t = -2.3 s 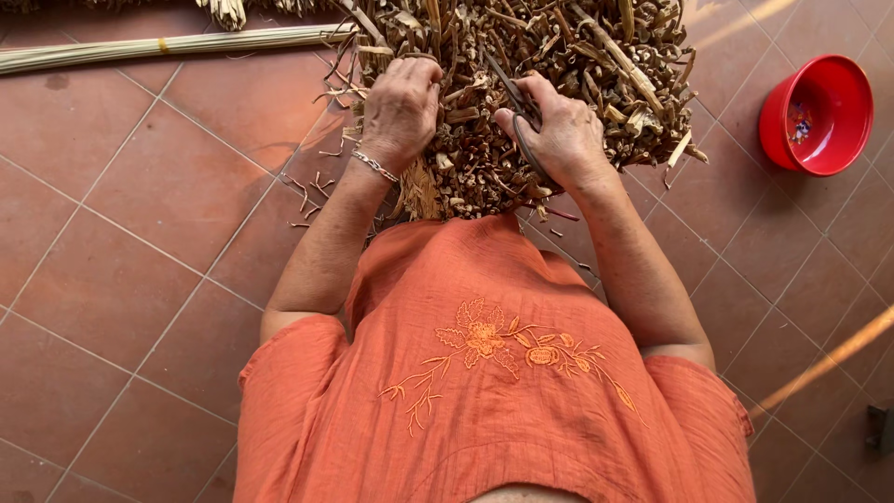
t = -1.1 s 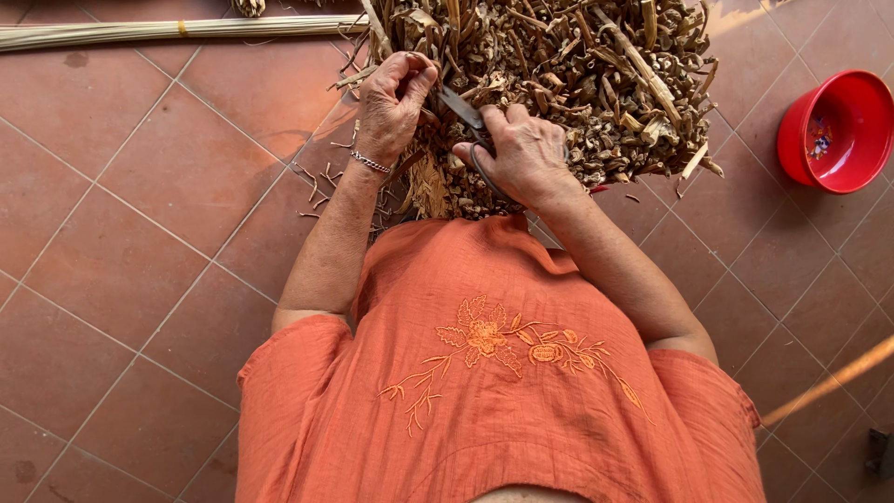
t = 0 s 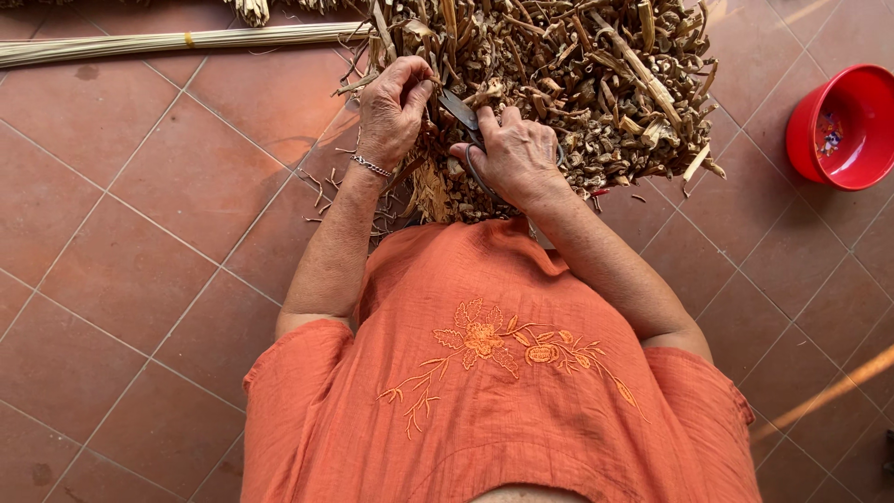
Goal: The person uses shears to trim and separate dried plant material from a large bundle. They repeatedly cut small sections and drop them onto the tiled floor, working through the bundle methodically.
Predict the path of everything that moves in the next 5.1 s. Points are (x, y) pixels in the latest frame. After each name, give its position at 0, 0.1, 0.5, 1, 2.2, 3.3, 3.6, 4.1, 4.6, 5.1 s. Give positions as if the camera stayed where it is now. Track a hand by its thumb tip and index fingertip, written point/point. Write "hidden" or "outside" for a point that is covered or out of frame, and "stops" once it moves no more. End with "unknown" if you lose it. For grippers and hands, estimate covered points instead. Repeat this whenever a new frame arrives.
dark metal shears: (478, 134) (474, 133) (488, 144) (502, 91) (459, 102) (519, 163) (504, 152) (491, 137) (498, 152) (542, 116)
small handful of dried stalk cuttings: hidden hidden (397, 60) (422, 21) (428, 39) (453, 82) (409, 75) (430, 81) (407, 35) hidden
left hand: (428, 79)/(427, 74) (428, 83)/(428, 78) (394, 56)/(385, 60) (426, 35)/(414, 10) (420, 35)/(419, 35) (459, 87)/(445, 98) (439, 81)/(437, 84) (456, 90)/(451, 90) (432, 42)/(430, 48) (482, 72)/(478, 67)
right hand: (452, 149)/(486, 112) (448, 148)/(484, 122) (458, 154)/(487, 147) (477, 122)/(509, 61) (436, 125)/(478, 95) (490, 197)/(525, 143) (475, 189)/(507, 129) (460, 168)/(492, 102) (476, 170)/(509, 133) (515, 144)/(533, 102)

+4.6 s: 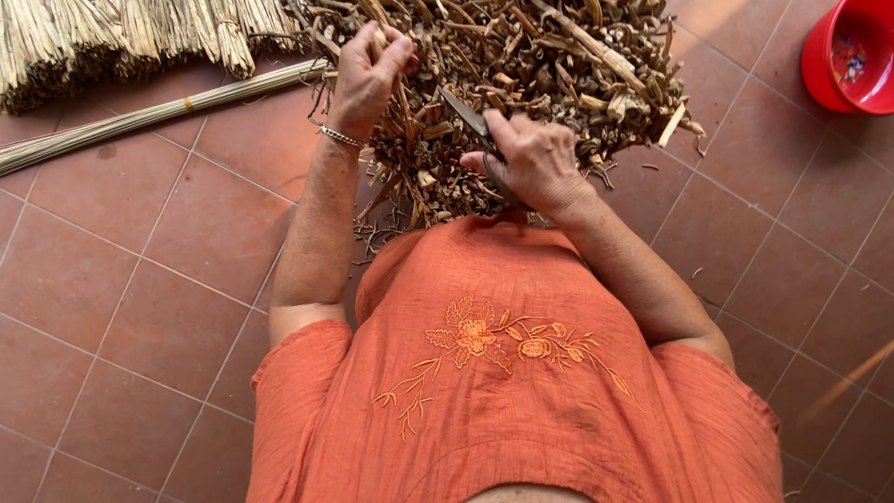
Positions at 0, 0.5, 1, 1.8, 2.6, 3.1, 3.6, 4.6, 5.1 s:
dark metal shears: (489, 140) (527, 95) (512, 97) (516, 112) (550, 97) (542, 79) (521, 96) (527, 119) (556, 106)
small handful of dried stalk cuttings: (379, 39) hidden hidden (440, 52) (470, 59) (466, 66) (448, 58) (459, 72) (399, 41)
left hand: (404, 41)/(404, 48) (463, 64)/(458, 59) (475, 61)/(467, 61) (456, 56)/(455, 59) (478, 67)/(480, 68) (477, 70)/(478, 72) (454, 58)/(457, 62) (480, 83)/(479, 71) (426, 31)/(425, 30)
right hand: (469, 161)/(498, 119) (504, 128)/(517, 83) (506, 135)/(540, 108) (498, 143)/(523, 101) (540, 129)/(545, 71) (538, 114)/(542, 51) (520, 121)/(546, 88) (510, 148)/(532, 100) (529, 140)/(548, 78)

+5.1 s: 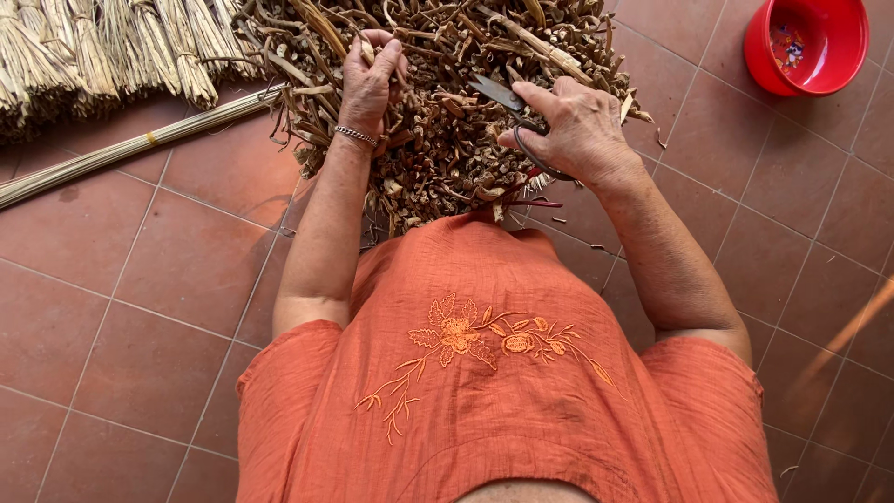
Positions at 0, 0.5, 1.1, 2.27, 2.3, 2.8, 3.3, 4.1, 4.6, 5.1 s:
dark metal shears: (525, 113) (520, 131) (515, 136) (516, 121) (515, 121) (507, 135) (490, 124) (563, 189) (493, 166) (464, 158)
small handful of dried stalk cuttings: (369, 52) (420, 88) (426, 92) (431, 85) (433, 85) (427, 92) (427, 91) (362, 82) (431, 97) (396, 128)
left hand: (396, 42)/(395, 41) (445, 93)/(447, 89) (445, 99)/(445, 98) (445, 98)/(448, 92) (445, 99)/(448, 94) (447, 94)/(443, 93) (445, 97)/(438, 94) (394, 82)/(394, 82) (457, 100)/(456, 96) (417, 119)/(416, 120)
right hand: (500, 146)/(516, 86) (503, 169)/(516, 117) (498, 174)/(509, 115) (504, 156)/(516, 104) (502, 153)/(511, 100) (487, 155)/(508, 111) (470, 159)/(485, 111) (553, 183)/(545, 163) (510, 125)/(471, 169) (481, 116)/(441, 159)

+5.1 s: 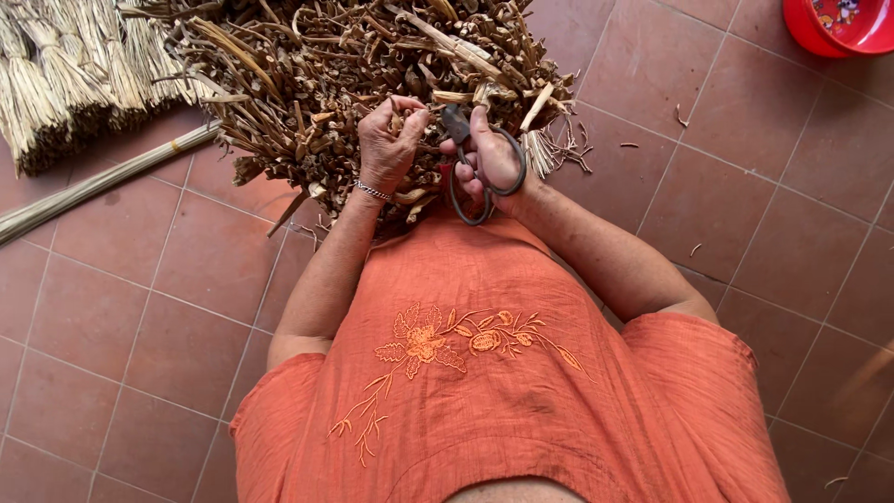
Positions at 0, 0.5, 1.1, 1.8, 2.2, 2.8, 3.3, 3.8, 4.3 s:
dark metal shears: (468, 149) (482, 145) (478, 137) (630, 245) (614, 289) (751, 242) (748, 108) outside outside
small handful of dried stalk cuttings: (398, 120) (331, 107) (420, 112) (402, 104) (359, 94) hidden hidden hidden hidden
left hand: (419, 110)/(419, 112) (351, 102)/(354, 100) (438, 98)/(436, 98) (422, 90)/(404, 107) (384, 78)/(361, 99) (528, 190)/(513, 151) (500, 59)/(483, 36) (438, 62)/(378, 33) (422, 52)/(361, 46)
right hand: (483, 105)/(445, 151) (508, 114)/(455, 149) (500, 91)/(452, 138) (669, 238)/(609, 221) (646, 283)/(602, 271) (784, 224)/(735, 225) (751, 92)/(721, 107) outside outside

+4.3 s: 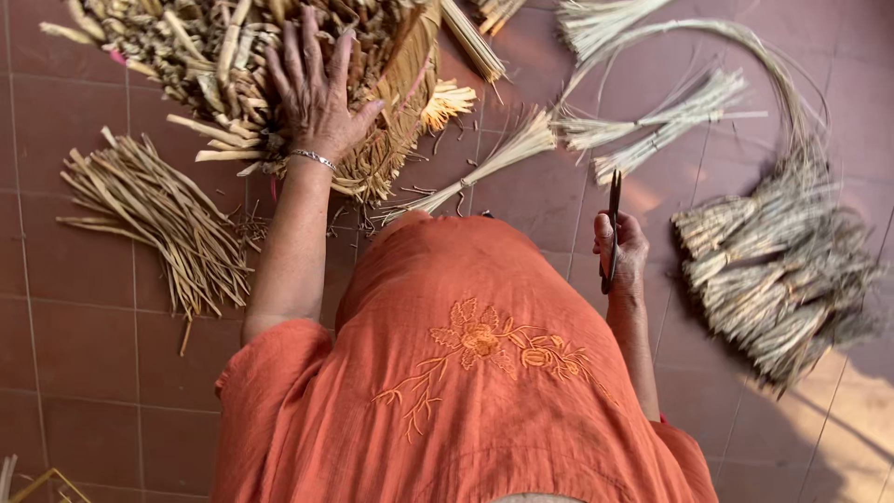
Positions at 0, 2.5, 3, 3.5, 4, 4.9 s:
dark metal shears: (613, 232) (412, 242) (411, 199) (464, 193) (425, 159) (380, 215)
right hand: (600, 217)/(602, 218) (392, 237)/(394, 209) (392, 216)/(389, 183) (453, 205)/(447, 182) (426, 172)/(402, 159) (392, 227)/(358, 216)

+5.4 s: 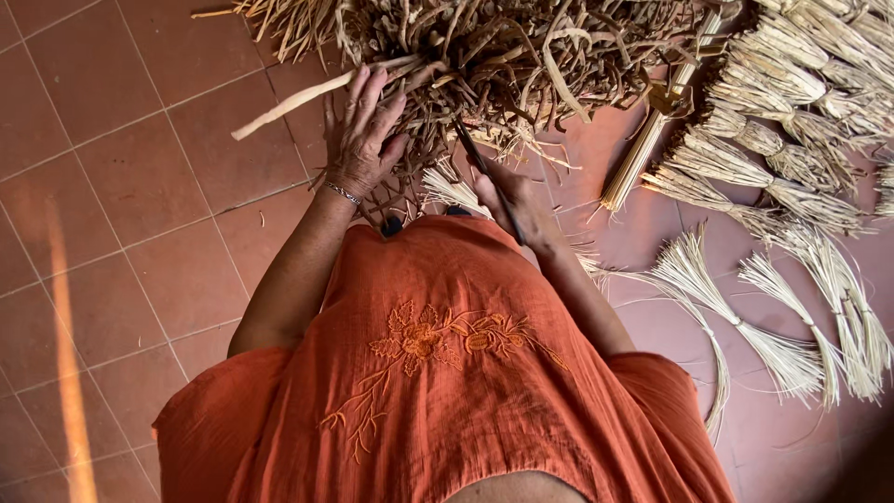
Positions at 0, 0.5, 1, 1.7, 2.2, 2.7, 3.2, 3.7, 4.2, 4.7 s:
dark metal shears: (485, 175) (415, 130) (432, 138) (469, 159) (473, 136) (472, 134) (466, 140) (461, 129) (480, 138) (439, 184)
left hand: (403, 136)/(402, 91) (394, 156)/(388, 131) (423, 76)/(444, 30) (423, 91)/(420, 73) (429, 100)/(422, 86) (425, 89)/(418, 88) (418, 112)/(428, 94) (404, 92)/(403, 83) (387, 84)/(390, 82) (414, 120)/(409, 120)
right hand: (477, 180)/(473, 151) (412, 152)/(412, 105) (416, 158)/(420, 112) (481, 127)/(449, 155) (484, 103)/(453, 135) (483, 120)/(460, 147) (472, 107)/(456, 159) (490, 89)/(438, 132) (473, 121)/(462, 138) (425, 188)/(440, 162)

